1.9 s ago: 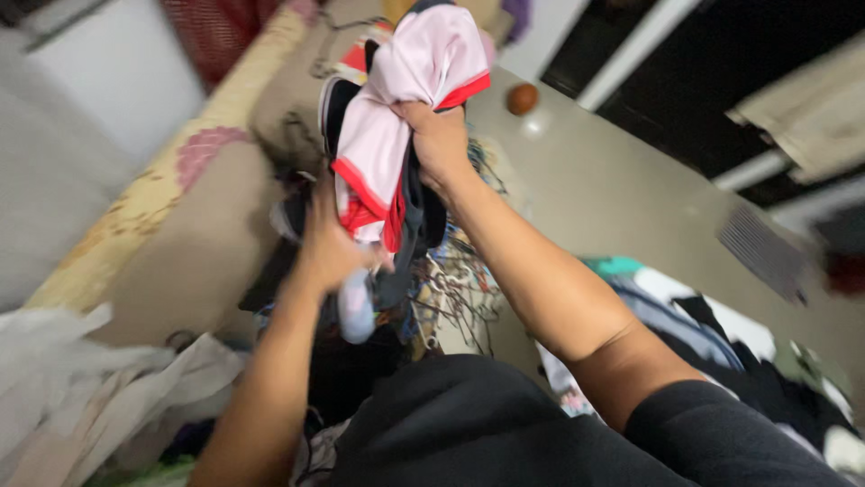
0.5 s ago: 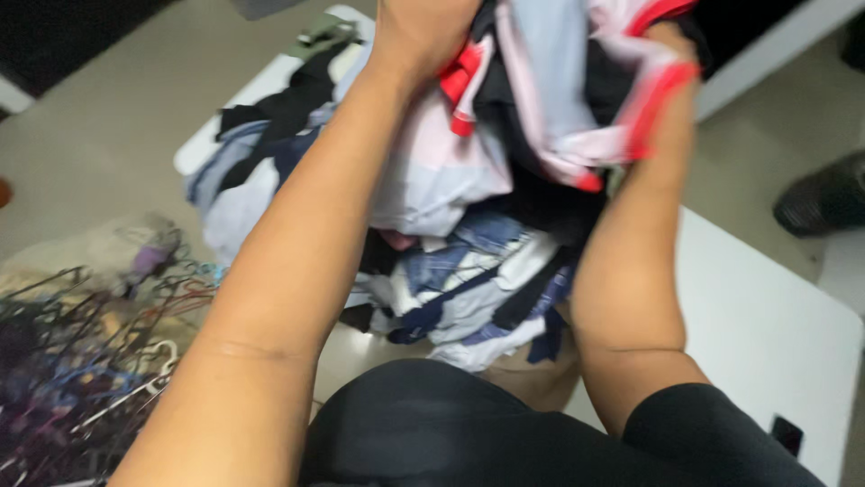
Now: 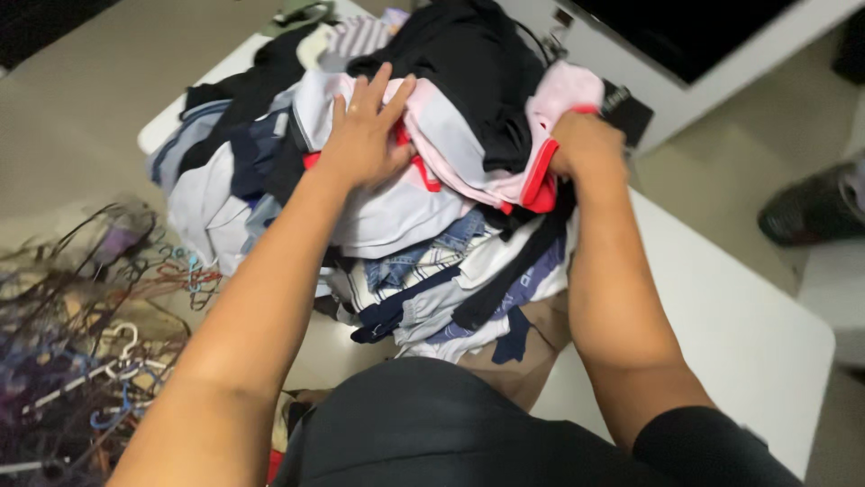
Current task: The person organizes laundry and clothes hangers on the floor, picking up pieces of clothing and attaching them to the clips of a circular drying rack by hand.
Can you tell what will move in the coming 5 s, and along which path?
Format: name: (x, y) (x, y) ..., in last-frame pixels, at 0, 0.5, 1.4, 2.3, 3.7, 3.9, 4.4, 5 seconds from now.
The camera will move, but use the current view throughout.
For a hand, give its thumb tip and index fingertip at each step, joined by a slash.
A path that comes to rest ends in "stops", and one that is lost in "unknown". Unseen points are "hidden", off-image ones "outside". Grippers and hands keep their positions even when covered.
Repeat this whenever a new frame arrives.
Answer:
bundle of pink, red-trimmed and black clothes: (459, 122) (419, 187) hidden hidden hidden hidden hidden hidden
left hand: (410, 153)/(410, 84) (197, 313)/(157, 285) outside outside outside outside outside outside
right hand: (532, 139)/(554, 128) (213, 247)/(207, 204) outside outside outside unknown

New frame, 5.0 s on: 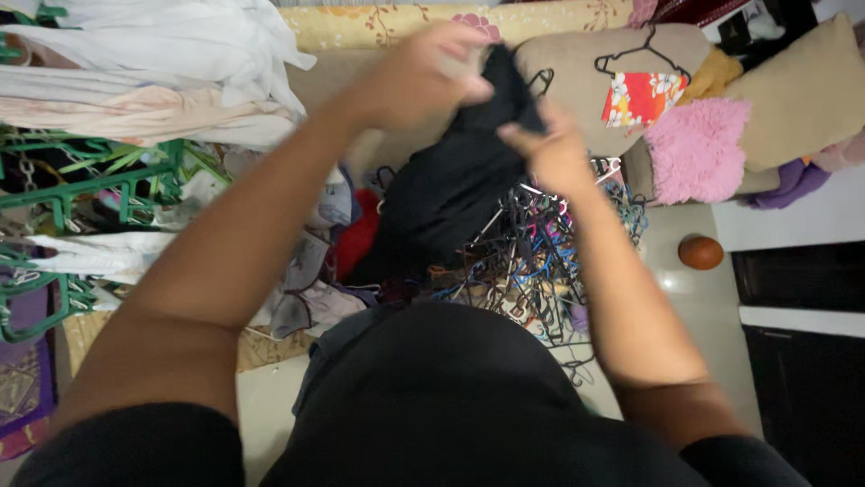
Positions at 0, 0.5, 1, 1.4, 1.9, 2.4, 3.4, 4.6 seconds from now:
black trousers: (446, 183) (676, 162) (697, 170) (652, 168) (506, 152) (496, 139) (511, 140) (752, 259)
white bra with pale blue straps: hidden (345, 197) (340, 197) (366, 106) (295, 45) (302, 68) stops
left hand: (467, 93)/(470, 57) (330, 179)/(317, 170) (335, 156)/(313, 162) (330, 52)/(343, 49) outside/(223, 11) (352, 211)/(342, 209) (371, 226)/(370, 200) (662, 143)/(699, 171)
right hand: (504, 129)/(515, 101) outside outside (738, 153)/(803, 114) (547, 139)/(563, 120) (528, 152)/(549, 136) (533, 158)/(547, 151) outside/(846, 242)

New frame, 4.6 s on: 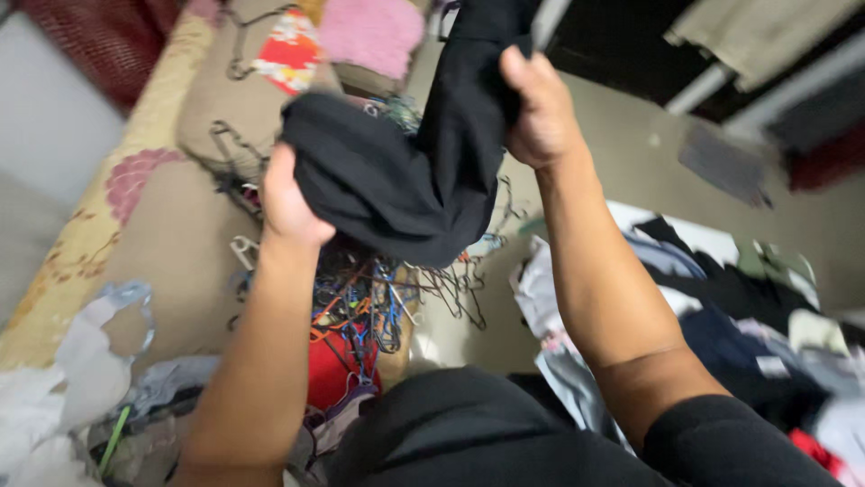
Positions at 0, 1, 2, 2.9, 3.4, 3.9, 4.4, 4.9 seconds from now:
black trousers: (419, 176) outside (853, 451) hidden hidden hidden hidden hidden
left hand: (286, 137)/(339, 116) outside (408, 241)/(388, 198) outside outside outside outside outside

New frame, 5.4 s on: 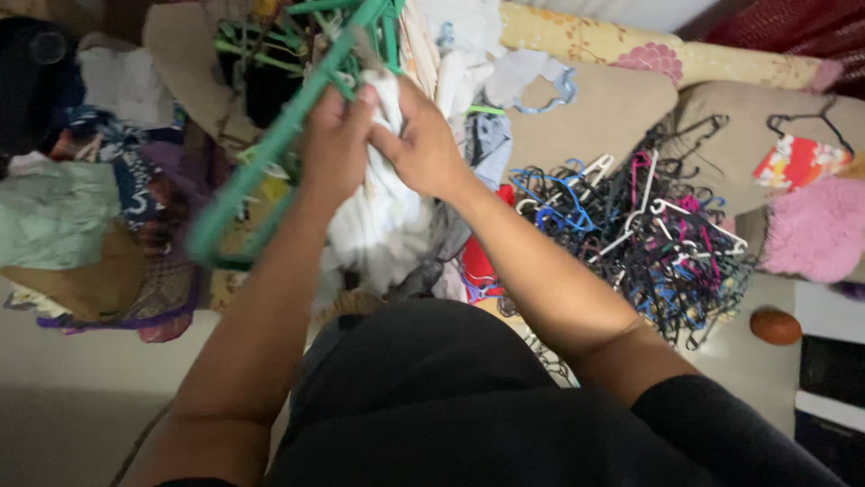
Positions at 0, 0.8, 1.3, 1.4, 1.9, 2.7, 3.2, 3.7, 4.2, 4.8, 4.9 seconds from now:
green clip drying rack: (304, 108) (375, 112) (422, 90) (424, 86) (426, 110) (396, 35) outside outside outside (437, 8) (442, 2)
bunch of white cloths: (381, 189) (432, 199) (490, 180) (494, 181) (501, 208) (485, 197) (386, 163) (391, 120) (421, 93) (434, 166) (438, 167)
left hand: (361, 91)/(373, 85) (401, 115)/(419, 121) (434, 95)/(435, 96) (433, 91)/(435, 97) (469, 112)/(476, 119) (444, 37)/(459, 57) outside/(473, 29) outside/(479, 20) (381, 64)/(379, 61) (405, 95)/(425, 74) (407, 91)/(424, 73)
right hand: (373, 131)/(375, 86) (421, 167)/(416, 159) (472, 154)/(467, 151) (482, 165)/(477, 157) (474, 191)/(461, 179) (465, 169)/(451, 155) (356, 117)/(387, 124) (366, 95)/(352, 92) (423, 71)/(417, 60) (456, 136)/(445, 130) (460, 135)/(446, 129)

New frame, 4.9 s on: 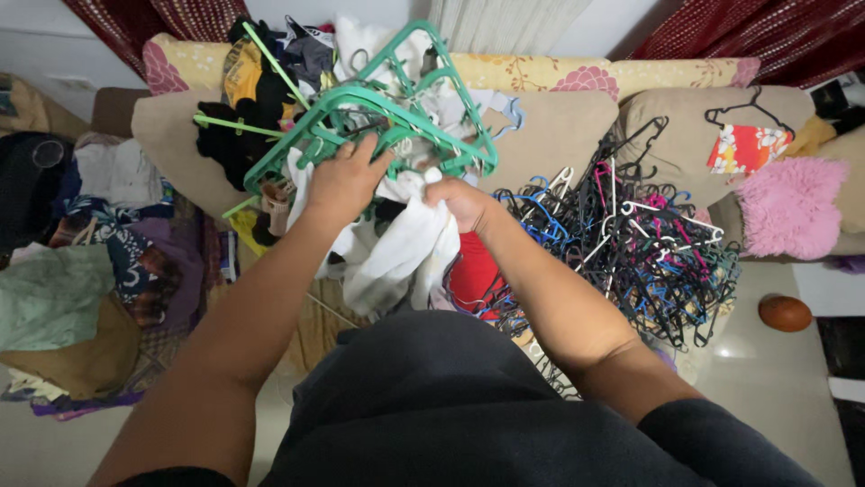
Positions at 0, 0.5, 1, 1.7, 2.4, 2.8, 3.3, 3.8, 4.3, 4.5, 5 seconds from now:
green clip drying rack: (383, 111) (380, 121) (358, 88) (401, 92) (417, 126) (408, 138) stops
bunch of white cloths: (406, 243) (416, 241) (423, 213) (478, 245) (453, 243) (415, 234) (438, 238) (433, 262) (421, 249) (421, 252) (401, 255)
left hand: (371, 172)/(385, 155) (365, 187)/(366, 158) (397, 151)/(400, 134) (409, 126)/(423, 98) (405, 164)/(400, 147) (421, 171)/(415, 170) (437, 149)/(432, 157) (435, 142)/(431, 147) (446, 169)/(414, 143) (444, 167)/(412, 146) (442, 154)/(429, 148)
right hand: (428, 204)/(414, 199) (416, 195)/(410, 178) (429, 156)/(422, 132) (518, 196)/(509, 183) (448, 225)/(442, 183) (418, 200)/(405, 193) (430, 210)/(439, 209) (433, 268)/(435, 257) (409, 216)/(425, 214) (403, 219)/(417, 217) (398, 253)/(404, 226)

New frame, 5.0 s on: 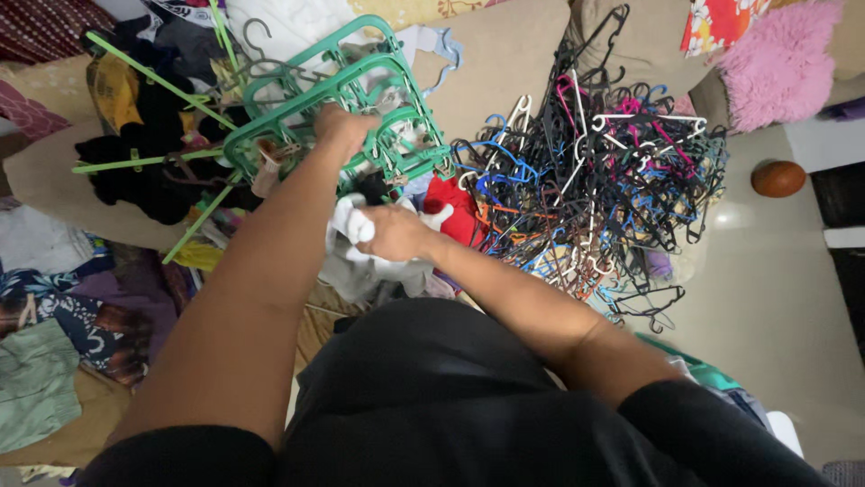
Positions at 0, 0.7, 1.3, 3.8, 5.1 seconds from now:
green clip drying rack: (338, 111) (326, 110) (330, 117) hidden (728, 377)
bunch of white cloths: (368, 246) (404, 243) (395, 242) outside outside
left hand: (377, 120)/(361, 116) (340, 107)/(326, 86) (344, 162)/(336, 158) outside outside
right hand: (362, 246)/(361, 214) (376, 235)/(376, 188) (376, 229)/(375, 201) outside outside

